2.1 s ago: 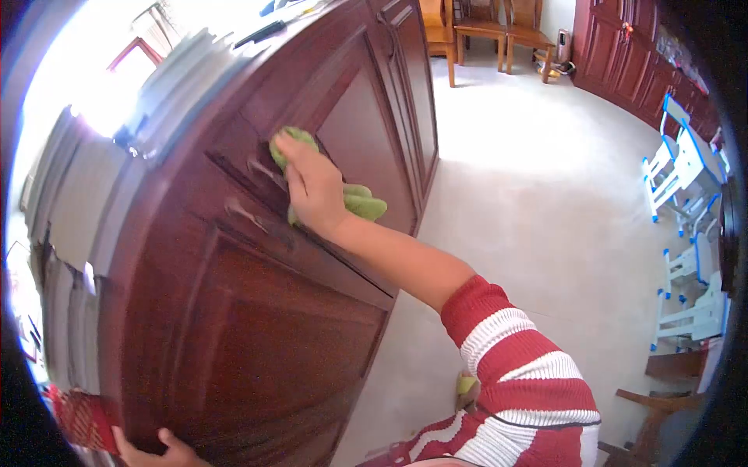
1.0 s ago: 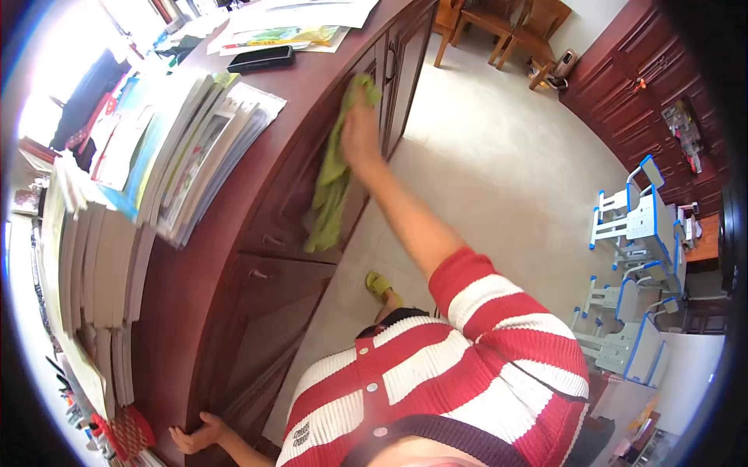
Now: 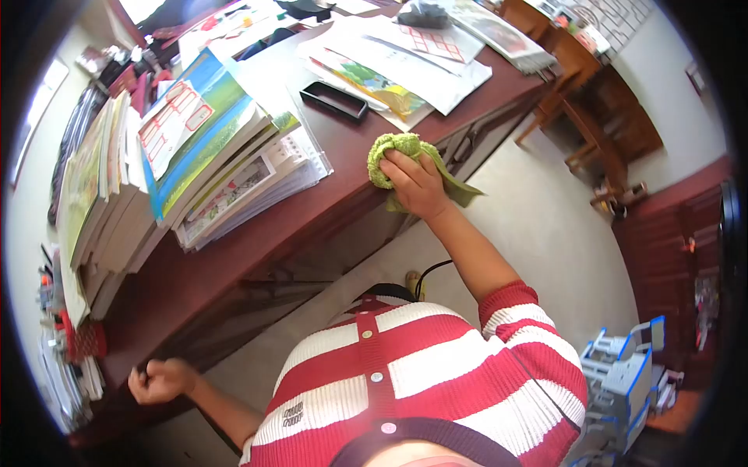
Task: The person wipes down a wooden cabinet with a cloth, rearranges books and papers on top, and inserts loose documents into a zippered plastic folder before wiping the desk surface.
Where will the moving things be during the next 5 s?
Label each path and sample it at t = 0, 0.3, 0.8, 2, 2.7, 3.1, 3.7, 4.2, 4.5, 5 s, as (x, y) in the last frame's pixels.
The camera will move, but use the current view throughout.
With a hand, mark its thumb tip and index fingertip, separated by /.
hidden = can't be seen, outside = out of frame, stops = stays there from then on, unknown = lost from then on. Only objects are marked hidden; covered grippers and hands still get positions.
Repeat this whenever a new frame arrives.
green cloth: (409, 163) (425, 149) (429, 147) (431, 144) (431, 141) (432, 139) (428, 163) (377, 151) (333, 114) (316, 145)
black rectangular case: (334, 102) (334, 96) (265, 152) (167, 153) stops
white pen: (331, 77) (331, 77) (331, 77) (335, 82) (348, 94) hidden (55, 334) hidden hidden hidden
left hand: (145, 367)/(134, 367) (386, 121)/(372, 107) (330, 177)/(320, 178) (367, 101)/(372, 95) (377, 140)/(373, 124) unknown
right hand: (393, 173)/(383, 165) (419, 162)/(410, 151) (425, 157)/(415, 150) (427, 155)/(420, 147) (430, 154)/(422, 141) (428, 151)/(424, 136) (423, 156)/(424, 133) (369, 150)/(354, 139) outside (283, 113)/(277, 92)

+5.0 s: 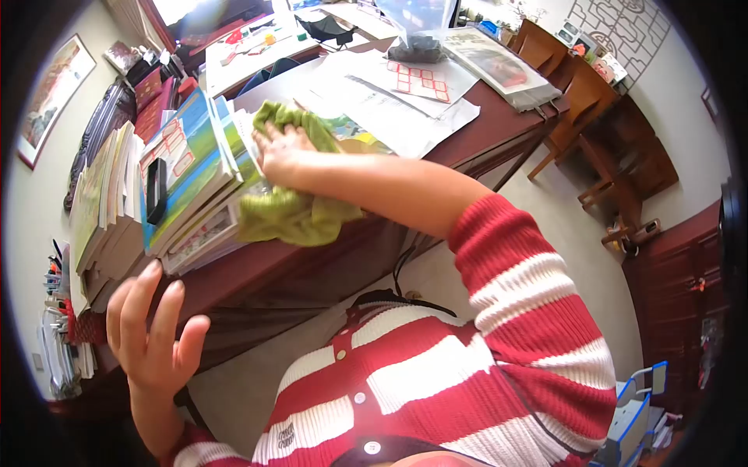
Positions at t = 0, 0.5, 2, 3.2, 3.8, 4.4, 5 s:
green cloth: (292, 187) (456, 178) (498, 68) stops
bunch of printed worksheets: (392, 107) (392, 107) (443, 107) (391, 158) (417, 192) (287, 301) (291, 373)
red-bordered label sheet: (418, 82) (418, 82) (418, 82) (428, 116) (467, 153) (435, 77) (434, 74)
clear bag with dark contents: (416, 29) (416, 29) (416, 29) (440, 16) (423, 22) stops
left hand: (203, 321)/(170, 286) (381, 101)/(374, 81) (332, 101)/(351, 114) (330, 177)/(314, 161) (271, 191)/(346, 193) (303, 377)/(256, 353) (270, 410)/(257, 401)
right hand: (258, 158)/(257, 135) (490, 156)/(482, 151) (451, 96)/(442, 87) (480, 87)/(463, 40) (495, 152)/(482, 150) (470, 92)/(446, 75) (426, 120)/(397, 114)

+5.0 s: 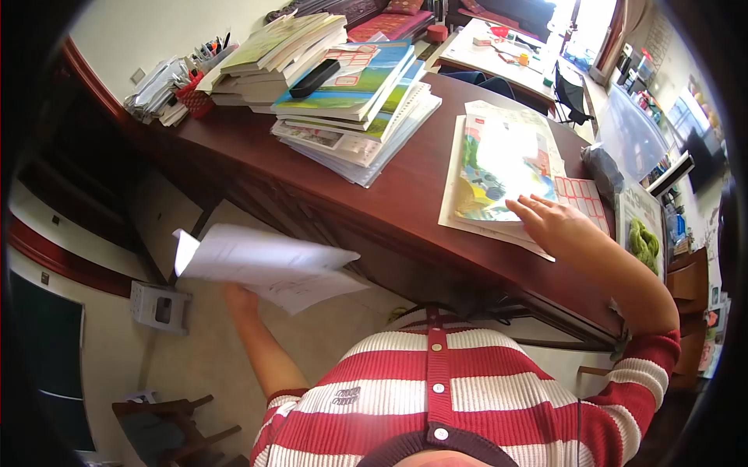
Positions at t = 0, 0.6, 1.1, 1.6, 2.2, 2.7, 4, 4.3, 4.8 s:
black rectangular case: (313, 78) (314, 76) (266, 122) (224, 173) (207, 159) (282, 76) hidden (312, 76) (312, 76)
bunch of printed worksheets: (269, 266) (306, 160) (318, 130) (215, 220) (185, 196) (203, 180) (177, 207) (177, 207) (184, 212)
picture book with yellow back: (503, 166) (566, 78) (559, 76) outside (275, 37) (283, 32) stops
cream paper booklets: (220, 72) (220, 72) (220, 72) (220, 72) (220, 72) (220, 72) (209, 69) (214, 42) (214, 68)
left hand: (229, 265)/(230, 253) (285, 102)/(292, 98) (276, 100)/(280, 101) (195, 217)/(191, 203) (175, 190)/(177, 181) (195, 171)/(199, 159) (172, 196)/(171, 190) stops
right hand: (530, 229)/(514, 200) (628, 81)/(622, 72) (630, 75)/(628, 64) outside (235, 66)/(222, 53) (264, 92)/(262, 72) (224, 79)/(223, 75) (226, 42)/(230, 37) (229, 89)/(234, 74)

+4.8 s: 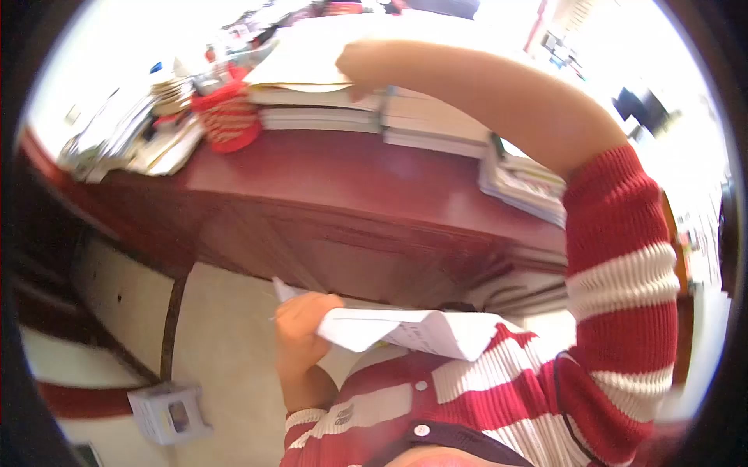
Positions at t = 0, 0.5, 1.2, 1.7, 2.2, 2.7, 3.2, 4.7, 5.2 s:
bunch of printed worksheets: (409, 330) (397, 294) (531, 307) (577, 301) (562, 293) (544, 284) (544, 297) (617, 249) (546, 210)
cream paper booklets: (310, 58) (326, 72) (326, 72) (326, 72) (326, 72) (326, 72) (326, 72) hidden hidden
stained handwritten sheet: (601, 199) (601, 199) (601, 203) (584, 193) (582, 206) (579, 220) (674, 261) (621, 255) (605, 231)
white handwritten sheet: hidden hidden hidden (590, 235) (590, 235) (600, 242) (644, 252) (616, 289) (616, 239)
left hand: (340, 316)/(337, 307) (331, 275)/(331, 279) (516, 295)/(513, 289) (578, 289)/(574, 287) unknown
right hand: (357, 101)/(355, 76) (526, 121)/(530, 106) (608, 188)/(608, 175) (605, 182)/(603, 173) unknown

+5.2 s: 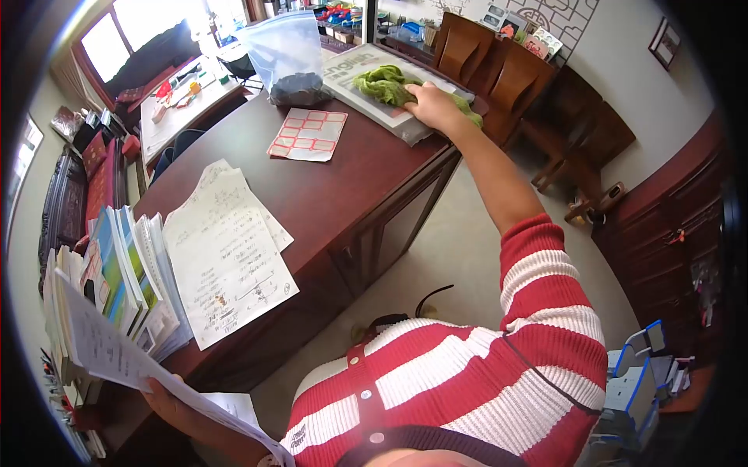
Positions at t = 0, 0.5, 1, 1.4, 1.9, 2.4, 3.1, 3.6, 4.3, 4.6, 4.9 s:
green cloth: (397, 89) (212, 225) stops
bunch of printed worksheets: (146, 374) (259, 388) (410, 192) (509, 166) (486, 177) (525, 168) (541, 135) (496, 90) (515, 116) (492, 91) (484, 92)
zippered plastic folder with English book: (380, 84) (380, 84) (390, 98) (412, 96) (460, 103) (467, 96) (483, 88) (486, 75) (489, 78) (502, 85) (495, 69)
left hand: (148, 378)/(142, 364) (229, 359)/(246, 351) (356, 171)/(357, 166) (496, 147)/(499, 143) (514, 151)/(516, 140) (521, 150)/(518, 144) (536, 133)/(532, 127) (496, 68)/(485, 75) (474, 62)/(475, 72) (486, 62)/(483, 68) (496, 84)/(484, 69)
right hand: (404, 104)/(405, 81) (243, 178)/(238, 165) (469, 90)/(465, 89) (486, 102)/(487, 101) (522, 134)/(521, 132) (517, 130)/(516, 128) (483, 60)/(473, 65) (506, 95)/(492, 94) (521, 95)/(511, 96) (505, 79)/(491, 76) (494, 79)/(481, 74)

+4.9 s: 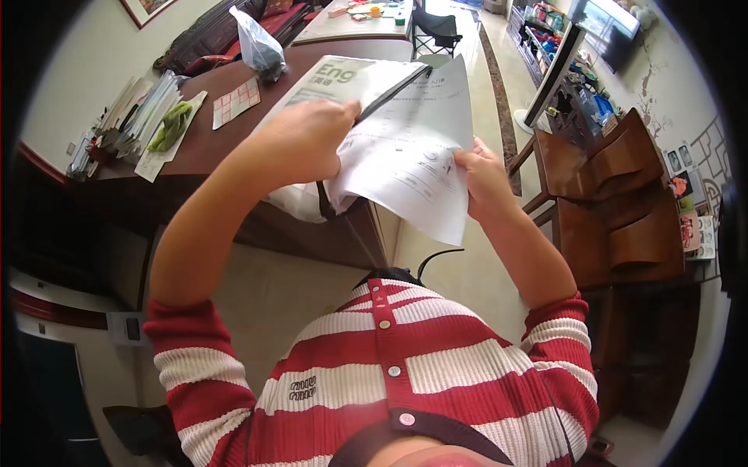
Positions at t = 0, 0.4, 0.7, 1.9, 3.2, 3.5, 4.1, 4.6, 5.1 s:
bunch of printed worksheets: (409, 158) (412, 156) (417, 147) (430, 136) (311, 124) (314, 133) (301, 137) (356, 129) (353, 104)
zippered plastic folder with English book: (327, 111) (307, 104) (291, 116) (307, 120) (312, 125) (317, 136) (301, 142) (353, 136) (352, 110)
left hand: (323, 137)/(348, 107) (358, 132)/(380, 105) (366, 141)/(382, 113) (369, 149)/(379, 130) (378, 168)/(372, 144) (348, 210)/(344, 194) (258, 238)/(258, 232) (350, 214)/(354, 207) (281, 166)/(282, 155)
right hand: (453, 152)/(448, 133) (426, 146)/(420, 143) (411, 126)/(405, 124) (441, 143)/(439, 129) (345, 106)/(346, 110) (394, 187)/(391, 169) (420, 116)/(408, 98) (469, 71)/(460, 66) (468, 26)/(461, 24)

